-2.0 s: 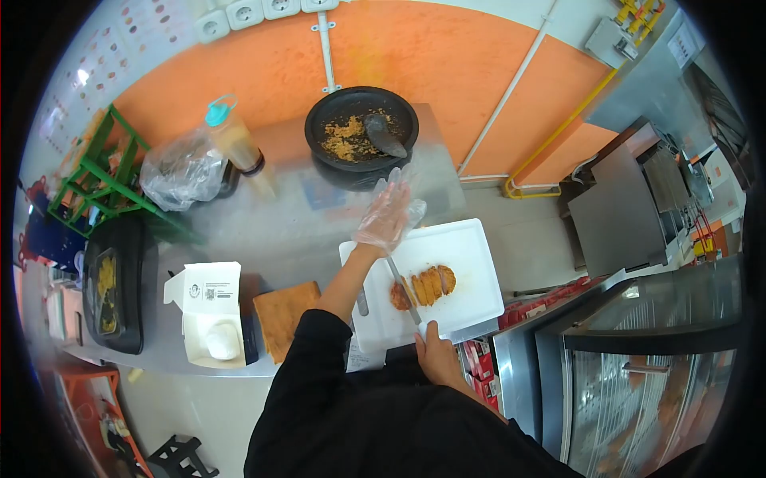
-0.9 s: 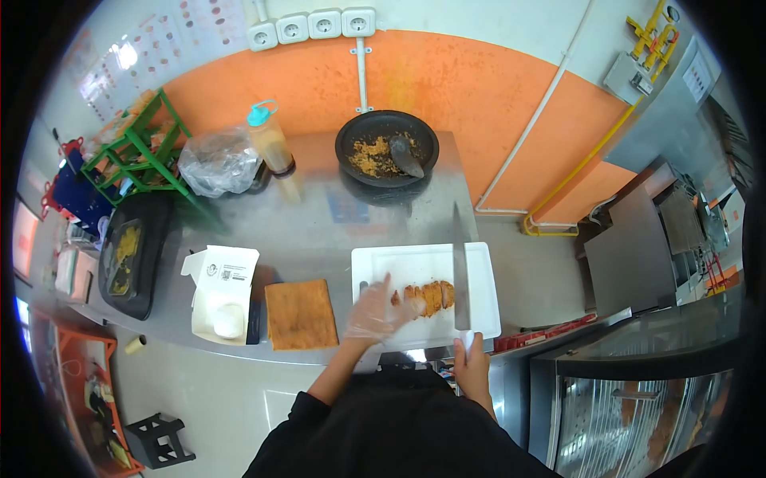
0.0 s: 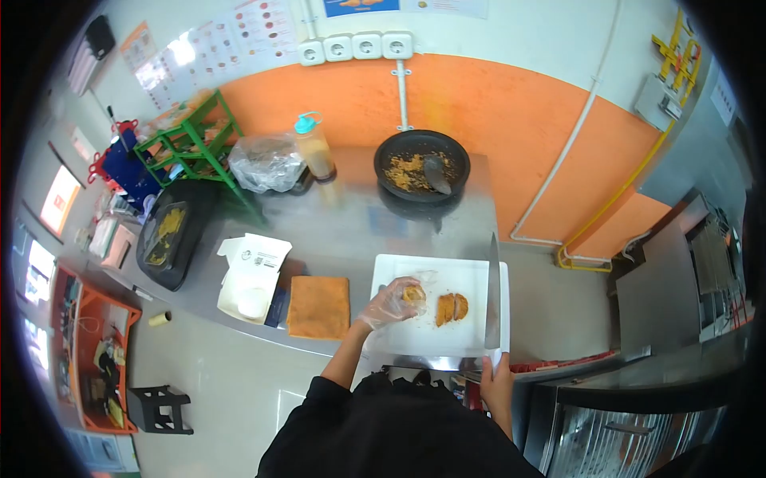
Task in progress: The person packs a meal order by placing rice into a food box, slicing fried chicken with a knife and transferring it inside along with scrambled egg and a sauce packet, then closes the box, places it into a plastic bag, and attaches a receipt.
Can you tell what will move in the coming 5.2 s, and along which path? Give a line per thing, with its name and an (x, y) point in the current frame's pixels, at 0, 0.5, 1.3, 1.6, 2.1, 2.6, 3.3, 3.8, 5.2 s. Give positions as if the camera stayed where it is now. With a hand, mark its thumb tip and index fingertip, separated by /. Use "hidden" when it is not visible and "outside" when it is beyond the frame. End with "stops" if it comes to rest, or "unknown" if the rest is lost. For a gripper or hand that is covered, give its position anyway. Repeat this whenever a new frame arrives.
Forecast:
white-handled knife: (493, 306) (474, 290) (495, 312) (516, 333) (502, 313) (462, 307) (466, 307) (457, 302) (458, 312)
sliced fried chicken portion: (412, 295) (251, 283) (268, 299) stops
sliced fried chicken portion: (451, 308) (451, 308) (451, 308) (456, 306) (411, 293) (266, 297) (264, 310) stops
left hand: (416, 315)/(416, 285) (265, 298)/(251, 274) (437, 319)/(399, 285) (466, 314)/(450, 290) (413, 280)/(411, 272) (266, 302)/(257, 288) (254, 307)/(243, 293) (238, 335)/(242, 297) (165, 417)/(170, 423)
right hand: (484, 357)/(493, 355) (466, 345)/(476, 339) (481, 363)/(493, 357) (497, 379)/(507, 379) (488, 363)/(497, 359) (458, 358)/(470, 351) (460, 356)/(472, 347) (439, 353)/(451, 335) (208, 412)/(213, 409)

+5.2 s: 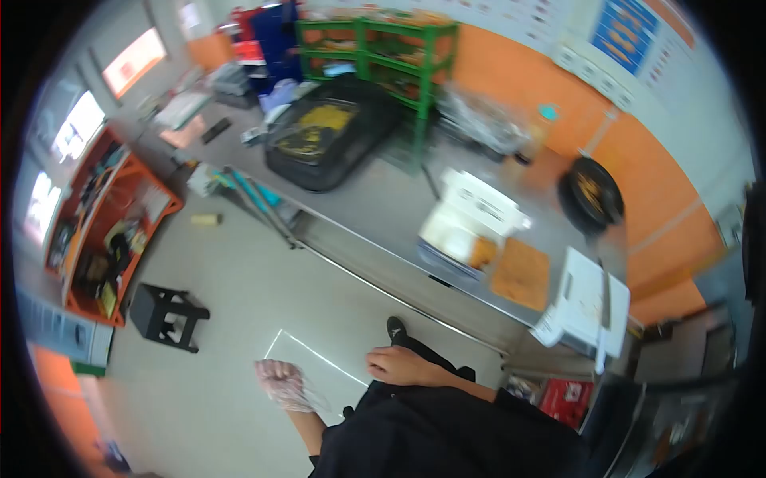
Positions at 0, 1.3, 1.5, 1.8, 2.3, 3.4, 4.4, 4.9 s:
black mesh food cover: (327, 131) (321, 118) (309, 83) (327, 37) (343, 41) stops
small dark scoop: hidden (319, 127) (319, 127) (327, 135) (322, 137) (313, 125) (310, 135) (444, 224)
scrambled egg portion: hidden hidden hidden hidden hidden hidden (310, 136) (447, 232)
left hand: (253, 360)/(264, 372) (256, 113)/(256, 120) (248, 70)/(248, 72) (257, 26)/(259, 18) (285, 85)/(288, 82) (279, 131)/(280, 118) stops
right hand: (368, 367)/(373, 364) (352, 139)/(349, 139) (318, 134)/(322, 134) (314, 147)/(318, 148) (315, 140)/(320, 144) (298, 133)/(307, 127) (308, 131)/(304, 133) (420, 232)/(430, 227)

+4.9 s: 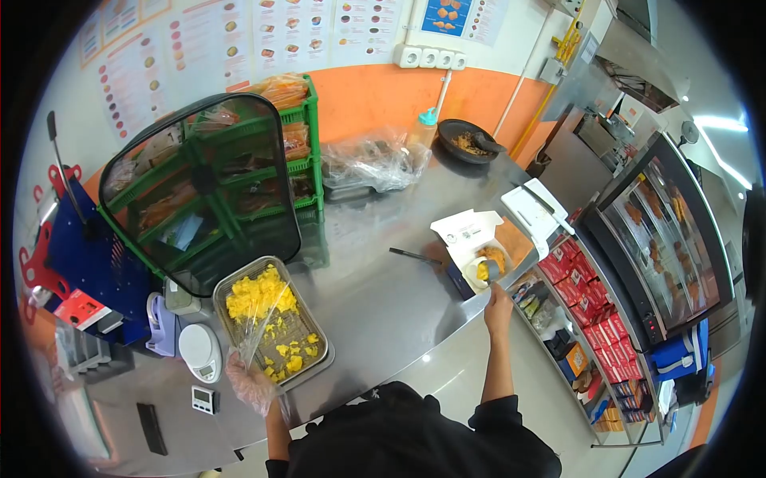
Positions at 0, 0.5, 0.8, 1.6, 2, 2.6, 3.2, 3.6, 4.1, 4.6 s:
black mesh food cover: (203, 191) (203, 191) (203, 191) (223, 241) (296, 316) (280, 312) stops
small dark scoop: (488, 271) (470, 270) (305, 332) (244, 312) (244, 312) hidden hidden hidden hidden hidden
clear packet of green garnish: hidden hidden hidden hidden hidden hidden hidden (368, 162) (425, 158) (480, 246)
left hand: (249, 361)/(235, 353) (247, 361)/(237, 356) (252, 362)/(245, 359) (271, 378)/(242, 363) (260, 412)/(272, 411) (223, 429)/(215, 426) (268, 324)/(238, 338) (278, 315)/(239, 334) (281, 321)/(245, 329) (285, 322)/(248, 325)
right hand: (488, 292)/(486, 282) (473, 292)/(468, 288) (327, 347)/(315, 335) (289, 280)/(271, 273) (376, 378)/(376, 373) (416, 174)/(410, 168) (369, 147)/(365, 139) (343, 154)/(345, 154) (437, 142)/(432, 145) (492, 231)/(489, 231)

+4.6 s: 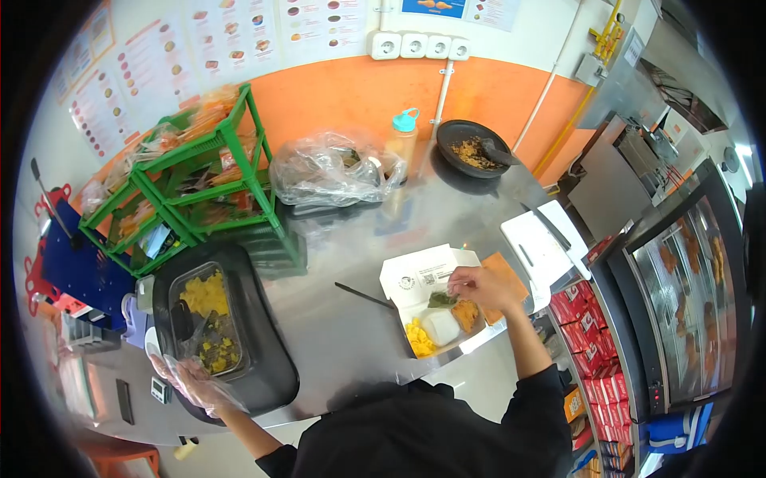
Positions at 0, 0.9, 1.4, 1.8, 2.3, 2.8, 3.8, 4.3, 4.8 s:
left hand: (176, 363)/(153, 356) (179, 363)/(155, 356) (180, 370)/(152, 362) (254, 398)/(220, 371) (348, 404)/(301, 380) (391, 410)/(337, 392) (382, 424)/(339, 407) (295, 474)/(302, 468) (180, 459)/(188, 458)
right hand: (453, 287)/(450, 286) (487, 335)/(485, 336) (475, 401)/(477, 408) (462, 432)/(468, 435) (492, 313)/(503, 295) (490, 310)/(494, 310) (507, 303)/(506, 297) (486, 238)/(475, 239) (193, 184)/(188, 182)

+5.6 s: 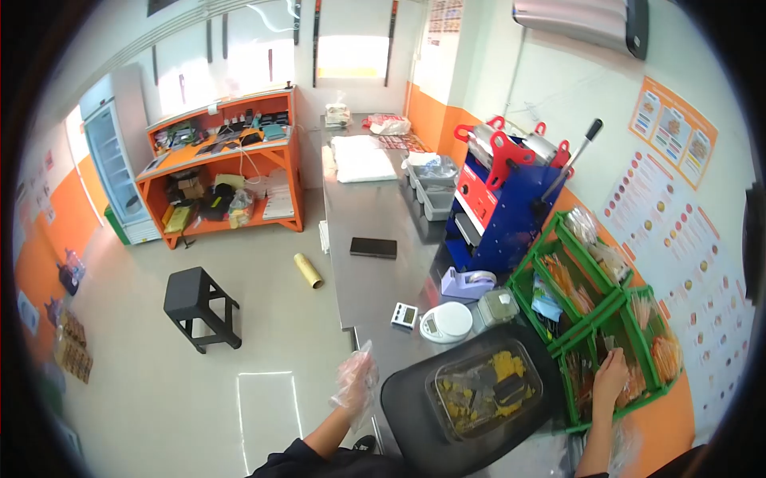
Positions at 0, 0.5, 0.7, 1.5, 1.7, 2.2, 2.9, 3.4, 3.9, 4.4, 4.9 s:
dark sauce packet: (609, 347) outside outside outside stops
left hand: (362, 356)/(364, 366) (427, 429)/(422, 440) (457, 469)/(447, 477) outside/(535, 471) outside/(531, 470) outside outside outside unknown
right hand: (610, 353)/(613, 351) outside outside outside outside (536, 441)/(568, 424) (548, 469)/(567, 461) outside unknown

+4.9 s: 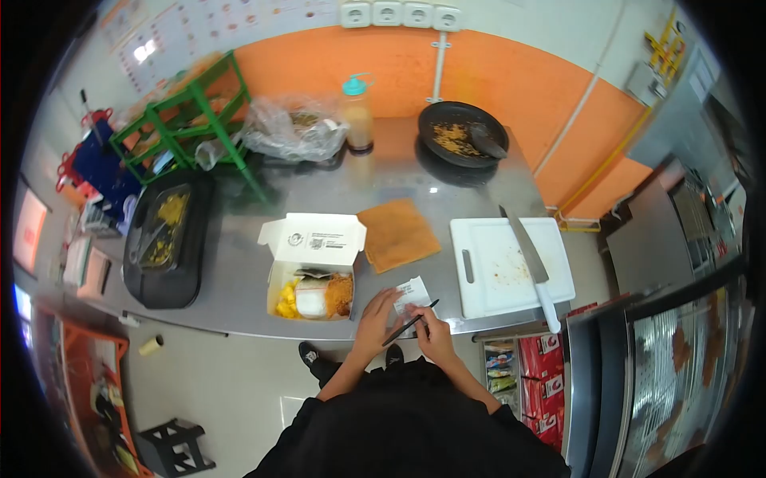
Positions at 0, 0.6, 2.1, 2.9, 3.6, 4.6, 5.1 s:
black pen: (410, 323) (444, 311) (443, 303) (438, 308) stops
left hand: (398, 314)/(396, 294) (412, 324)/(402, 291) unknown
right hand: (418, 320)/(415, 313) (424, 298)/(424, 293) (422, 299)/(419, 299) (415, 307)/(415, 304) (416, 311)/(416, 307) stops

